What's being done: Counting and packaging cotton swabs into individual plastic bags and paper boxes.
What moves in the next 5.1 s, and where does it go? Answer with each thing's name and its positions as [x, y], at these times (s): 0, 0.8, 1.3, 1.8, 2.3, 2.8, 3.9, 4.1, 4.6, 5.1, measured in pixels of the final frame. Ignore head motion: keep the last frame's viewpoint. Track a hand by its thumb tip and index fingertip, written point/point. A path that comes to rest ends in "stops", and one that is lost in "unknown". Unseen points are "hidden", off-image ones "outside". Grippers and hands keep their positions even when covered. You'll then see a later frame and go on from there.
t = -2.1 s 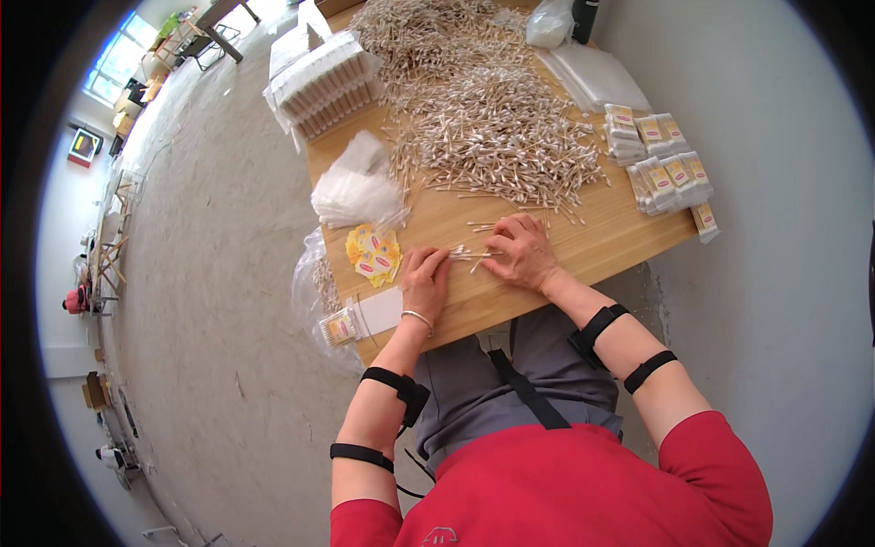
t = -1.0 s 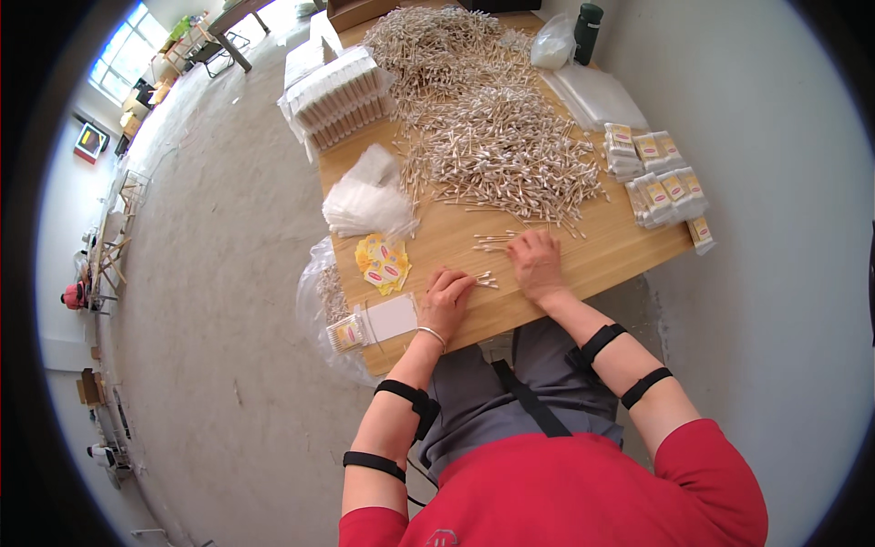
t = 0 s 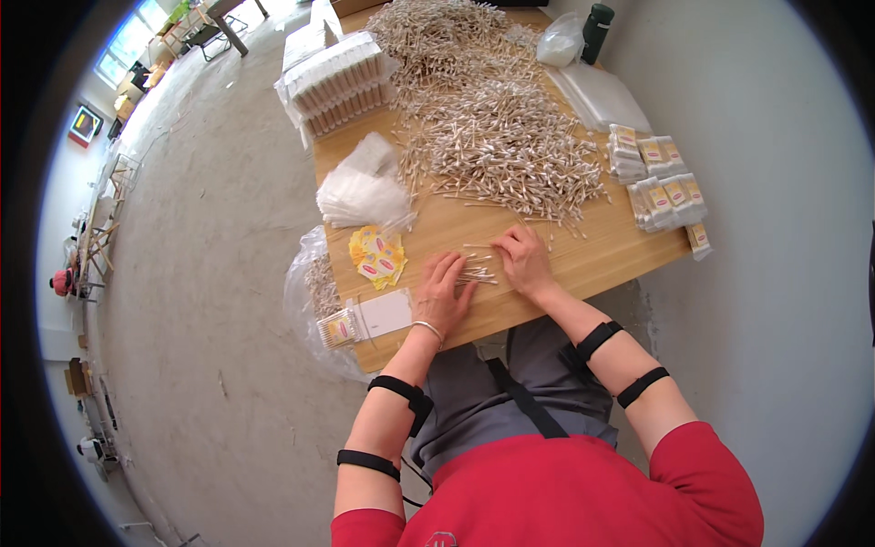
small bunch of cotton swabs: [476, 273] [445, 265] [453, 278] [451, 266] [450, 264] [457, 261] stops
left hand: [471, 284]/[460, 258] [429, 264]/[426, 245] [421, 262]/[420, 244] stops
right hand: [498, 250]/[494, 245] [447, 289]/[454, 237] [458, 307]/[464, 254] [461, 298]/[459, 252] [472, 267]/[471, 259] [478, 276]/[477, 268] [489, 262]/[490, 259] [484, 274]/[484, 270] [496, 262]/[497, 256] [474, 272]/[476, 243]

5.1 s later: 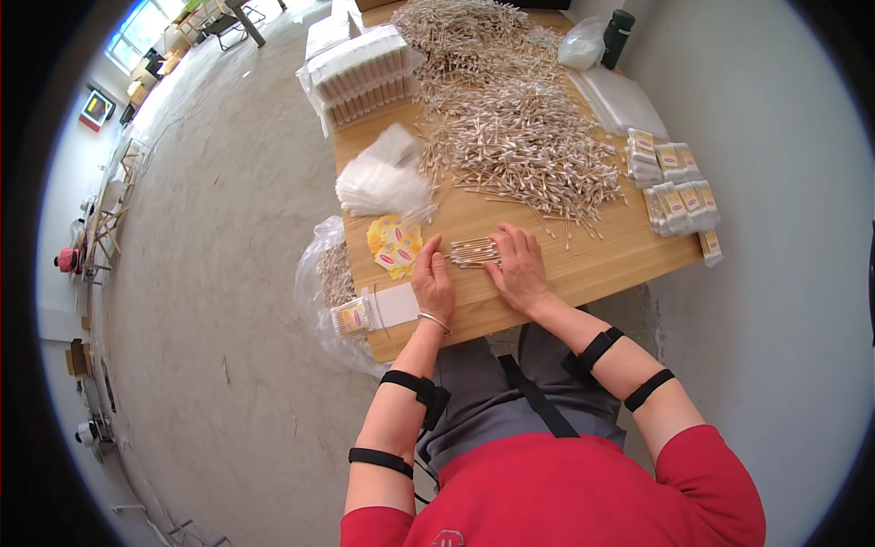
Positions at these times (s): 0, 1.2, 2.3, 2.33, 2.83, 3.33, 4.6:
small bunch of cotton swabs: [473, 253] [471, 265] [468, 269] [467, 269] [468, 272] [463, 273] [456, 274]
right hand: [489, 268]/[492, 238] [494, 238]/[494, 217] [486, 238]/[474, 230] [483, 241]/[474, 235] [478, 252]/[471, 239] [475, 249]/[470, 227] [457, 304]/[470, 248]

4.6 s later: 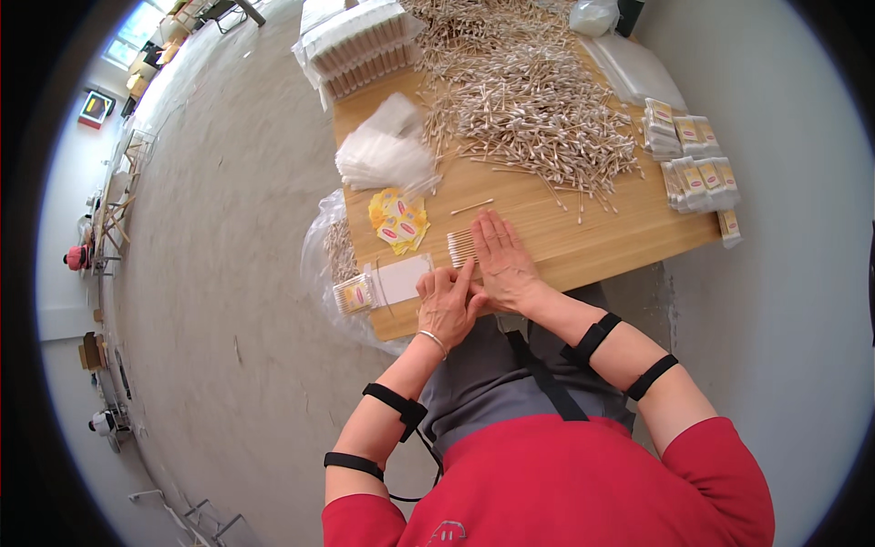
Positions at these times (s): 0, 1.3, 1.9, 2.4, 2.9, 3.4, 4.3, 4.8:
small bunch of cotton swabs: [463, 248] [463, 248] [464, 247] [465, 248] [467, 252] [464, 248] [459, 255] [432, 269]
left hand: [485, 296]/[472, 262] [486, 285]/[465, 254] [488, 281]/[462, 244] [486, 272]/[458, 240] [479, 265]/[457, 235] [469, 261]/[454, 237] [449, 246]/[444, 223] [414, 253]/[415, 231]

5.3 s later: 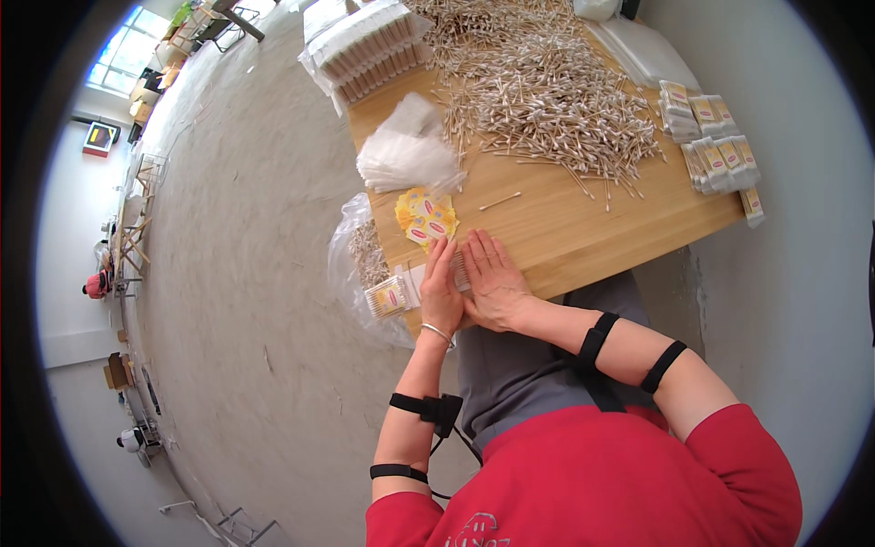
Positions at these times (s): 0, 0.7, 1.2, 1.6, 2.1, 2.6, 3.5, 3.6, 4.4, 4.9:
small bunch of cotton swabs: [459, 271] [441, 276] [441, 276] [421, 283] [419, 283] [417, 283] hidden hidden hidden hidden
left hand: [449, 267]/[450, 241] [434, 267]/[428, 243] [374, 287]/[354, 275] [372, 281]/[381, 267] [371, 285]/[381, 270] [365, 279]/[379, 261] [378, 306]/[394, 293] [385, 309]/[403, 297] [399, 292]/[401, 287] [397, 285]/[395, 278]
right hand: [461, 297]/[467, 243] [447, 303]/[451, 251] [443, 306]/[451, 249] [421, 311]/[429, 257] unknown

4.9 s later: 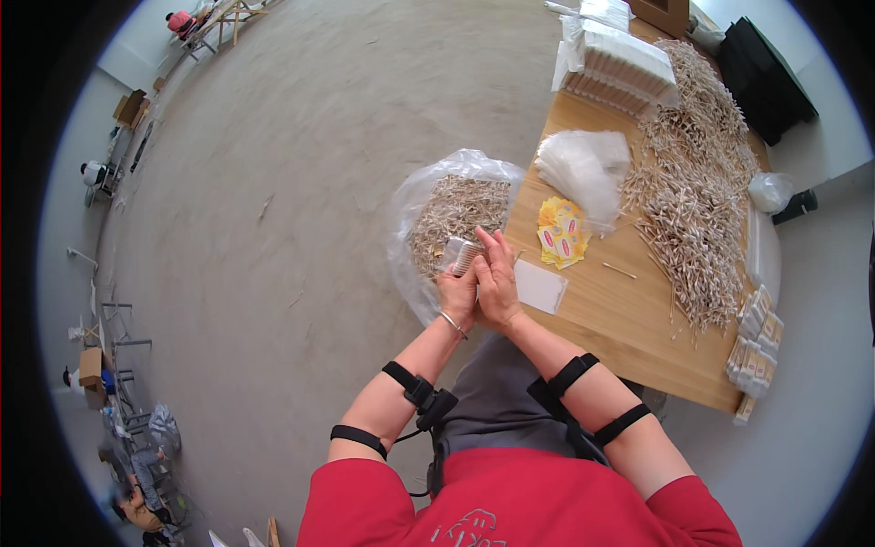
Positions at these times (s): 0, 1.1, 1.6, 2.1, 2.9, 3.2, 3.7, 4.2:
clear swab packet with yellow label: [462, 256] [467, 261] [472, 252] [461, 244] [540, 266] [569, 314] [607, 328] [600, 323]
left hand: [478, 256]/[477, 249] [466, 253]/[469, 244] [477, 247]/[481, 253] [467, 238]/[460, 252] [534, 255]/[543, 262] [576, 342]/[584, 334] [608, 350]/[614, 345] [601, 341]/[607, 341]
right hand: [477, 258]/[480, 233] [483, 252]/[483, 233] [485, 258]/[488, 231] [458, 256]/[482, 224] [561, 248]/[558, 251] [574, 311]/[584, 300] [621, 334]/[624, 314] [620, 335]/[629, 327]

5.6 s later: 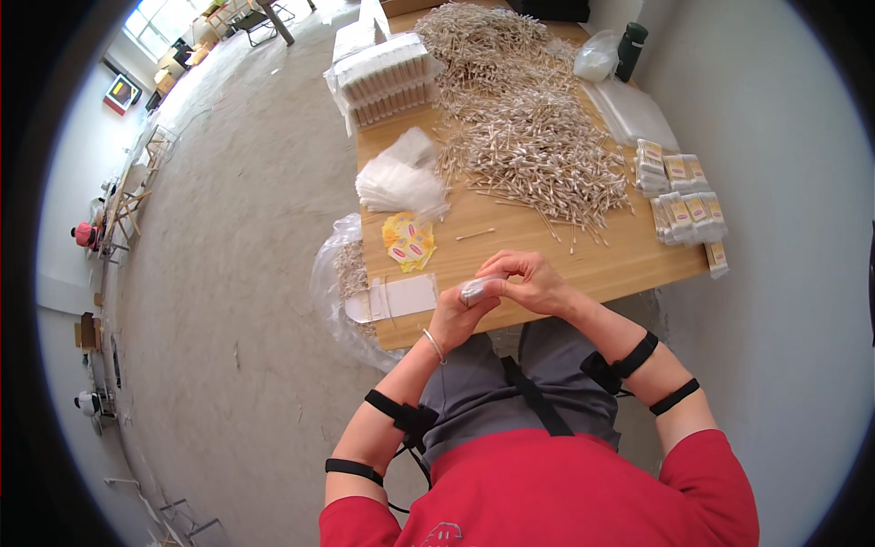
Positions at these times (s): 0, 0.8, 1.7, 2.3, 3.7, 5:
left hand: [495, 301]/[497, 287] [483, 284]/[483, 284] [474, 290]/[472, 281] [481, 296]/[476, 283] [472, 290]/[469, 285] [471, 290]/[467, 287]
right hand: [486, 279]/[483, 276] [491, 283]/[491, 284] [507, 288]/[503, 278] [491, 293]/[491, 280] [482, 288]/[485, 281] [487, 294]/[504, 283]

